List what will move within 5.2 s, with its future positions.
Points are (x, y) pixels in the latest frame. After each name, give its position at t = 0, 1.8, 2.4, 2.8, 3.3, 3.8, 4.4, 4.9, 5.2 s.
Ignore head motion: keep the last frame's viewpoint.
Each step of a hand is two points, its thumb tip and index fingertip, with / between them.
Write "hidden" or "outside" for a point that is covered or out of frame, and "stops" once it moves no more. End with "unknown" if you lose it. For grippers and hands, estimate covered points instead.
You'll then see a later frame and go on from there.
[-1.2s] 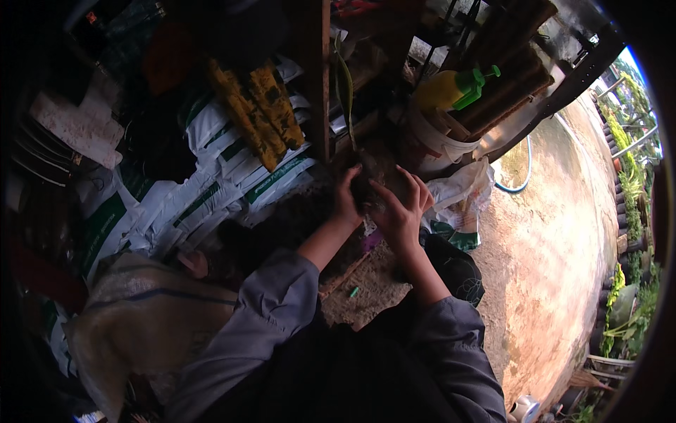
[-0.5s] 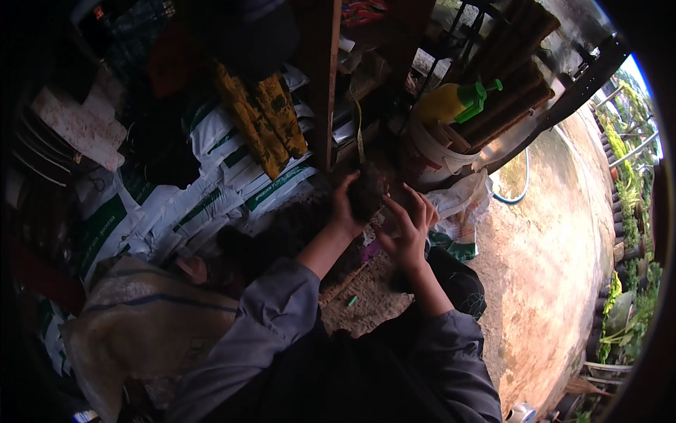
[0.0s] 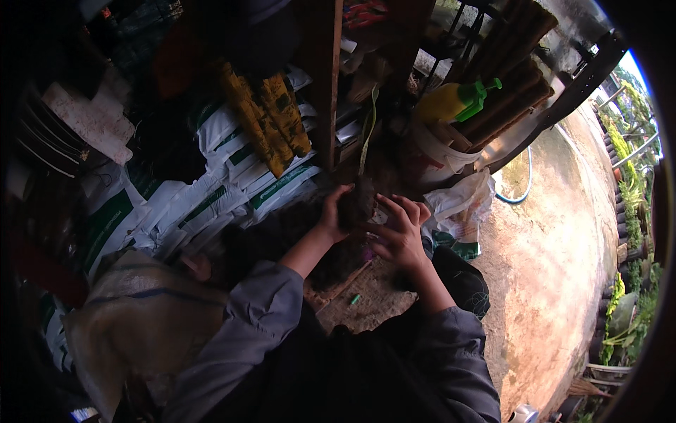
snake plant with brown fibre root ball: (358, 205) (356, 219) (355, 221) (352, 214) (363, 214) (361, 232) (353, 238) (347, 237) (348, 224)
left hand: (345, 183)/(367, 186) (357, 235)/(350, 192) (346, 235)/(363, 202) (341, 202)/(344, 182) (360, 191)/(373, 197) (347, 205)/(375, 212) (348, 237)/(355, 215) (357, 258)/(358, 216) (358, 242)/(350, 205)
right hand: (371, 242)/(365, 223) (368, 213)/(365, 215) (351, 217)/(360, 212) (357, 213)/(361, 206) (380, 207)/(391, 184) (393, 263)/(384, 232) (377, 258)/(364, 218) (381, 258)/(360, 233) (368, 249)/(358, 222)

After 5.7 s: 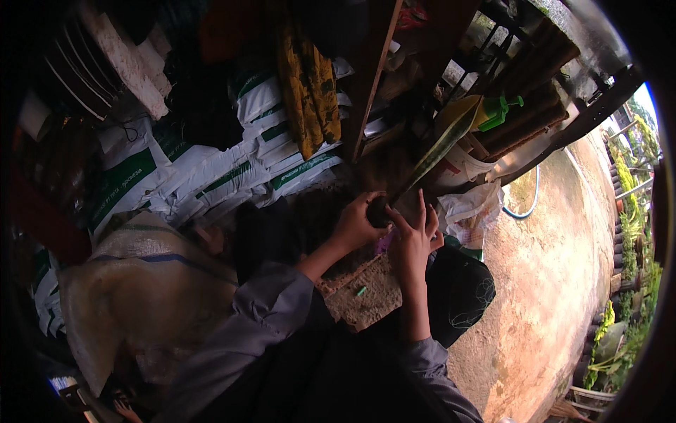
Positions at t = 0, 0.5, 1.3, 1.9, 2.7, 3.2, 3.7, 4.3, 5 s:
snake plant with brown fibre root ball: (379, 210) (371, 210) (367, 160) (352, 172) (350, 165) (343, 169) (365, 160) (382, 164) (374, 191)
small clump of dark fibre: hidden hidden hidden hidden hidden hidden (395, 221) (383, 241) (442, 241)
left hand: (385, 229)/(380, 195) (378, 224)/(374, 188) (378, 170)/(377, 154) (359, 187)/(355, 157) (355, 180)/(349, 151) (350, 180)/(343, 152) (374, 172)/(361, 152) (397, 176)/(388, 162) (370, 168)/(384, 176)
right hand: (394, 232)/(390, 212) (387, 238)/(378, 215) (396, 231)/(404, 212) (362, 256)/(364, 237) (351, 236)/(353, 222) (357, 225)/(364, 214) (399, 228)/(393, 227) (387, 250)/(386, 242) (453, 247)/(449, 235)

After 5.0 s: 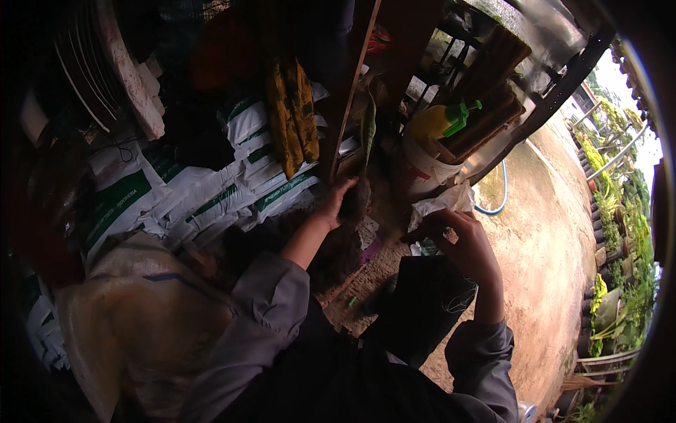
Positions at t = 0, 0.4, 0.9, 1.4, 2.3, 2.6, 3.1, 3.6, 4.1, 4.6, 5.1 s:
snake plant with brown fibre root ball: (356, 199) (375, 205) (357, 196) (365, 199) (377, 201) (375, 205) (373, 209) (375, 204) (368, 204) (370, 207) (368, 211)
small clump of dark fibre: (425, 228) (383, 185) hidden hidden hidden hidden hidden hidden hidden hidden hidden
left hand: (351, 178)/(364, 184) (365, 180)/(387, 186) (347, 178)/(364, 180) (353, 182)/(370, 183) (369, 193)/(383, 187) (370, 201)/(383, 195) (367, 196)/(379, 194) (366, 194)/(381, 190) (360, 188)/(370, 186) (363, 195)/(375, 188) (351, 186)/(387, 190)
right hand: (435, 232)/(430, 222) (401, 192)/(393, 181) (385, 212)/(371, 194) (378, 212)/(370, 199) (393, 230)/(390, 211) (390, 230)/(379, 218) (377, 242)/(377, 207) (390, 234)/(389, 198) (379, 235)/(375, 203) (389, 234)/(387, 203) (390, 232)/(386, 206)

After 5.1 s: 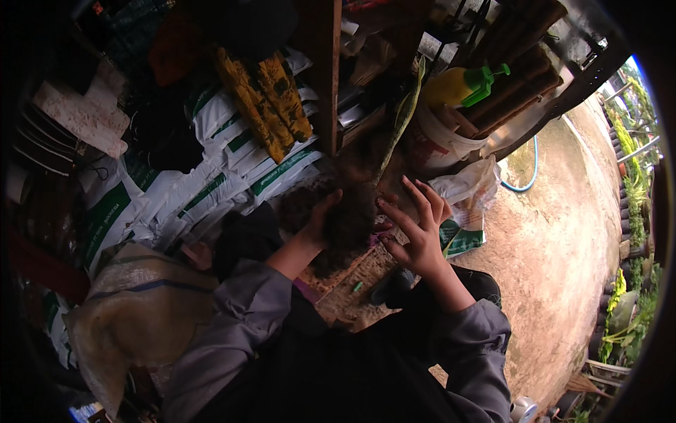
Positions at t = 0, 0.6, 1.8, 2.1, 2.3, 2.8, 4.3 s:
left hand: (329, 185)/(379, 186) (322, 178)/(365, 176) (349, 179)/(374, 181) (347, 183)/(370, 186) (346, 185)/(367, 187) (340, 185)/(362, 182) (330, 175)/(359, 176)
right hand: (379, 241)/(373, 210) (366, 253)/(358, 222) (365, 245)/(365, 207) (365, 247)/(361, 212) (364, 248)/(358, 211) (361, 242)/(359, 205) (345, 244)/(342, 205)

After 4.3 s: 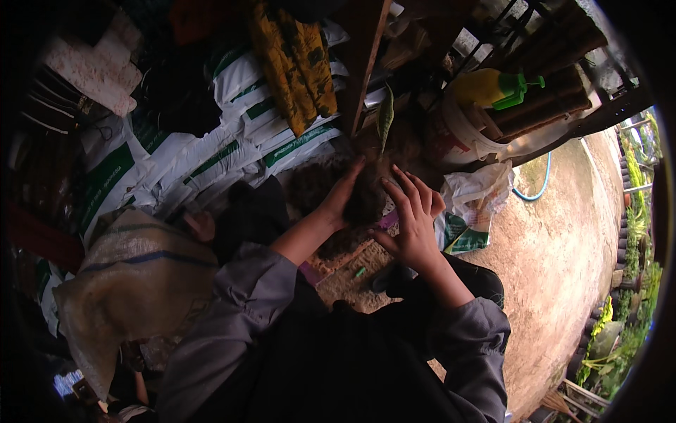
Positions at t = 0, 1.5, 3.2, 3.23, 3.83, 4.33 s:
left hand: (359, 156)/(387, 162) (352, 167)/(392, 177) (368, 161)/(384, 160) (369, 162)/(384, 161) (368, 163)/(385, 163) (364, 165)/(385, 168)
right hand: (368, 231)/(372, 190) (393, 228)/(389, 197) (390, 220)/(383, 194) (389, 220)/(383, 193) (388, 222)/(387, 183) (387, 232)/(381, 204)

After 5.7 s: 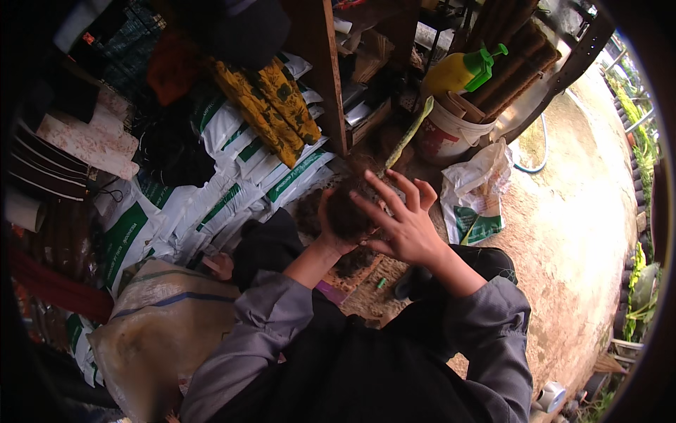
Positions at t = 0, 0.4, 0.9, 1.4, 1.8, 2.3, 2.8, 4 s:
snake plant with brown fibre root ball: (352, 208) (355, 212) (358, 207) (355, 209) (353, 209) (354, 210) (359, 202) (360, 196)
left hand: (322, 186)/(367, 178) (332, 188)/(368, 186) (333, 186)/(371, 182) (330, 188)/(369, 186) (329, 187)/(365, 183) (338, 190)/(364, 181) (350, 192)/(362, 175) (348, 179)/(365, 178)
right hand: (364, 246)/(351, 202) (369, 233)/(360, 201) (379, 229)/(389, 164) (375, 224)/(395, 147) (367, 230)/(389, 151) (368, 219)/(394, 145) (379, 201)/(386, 151) (391, 204)/(391, 170)

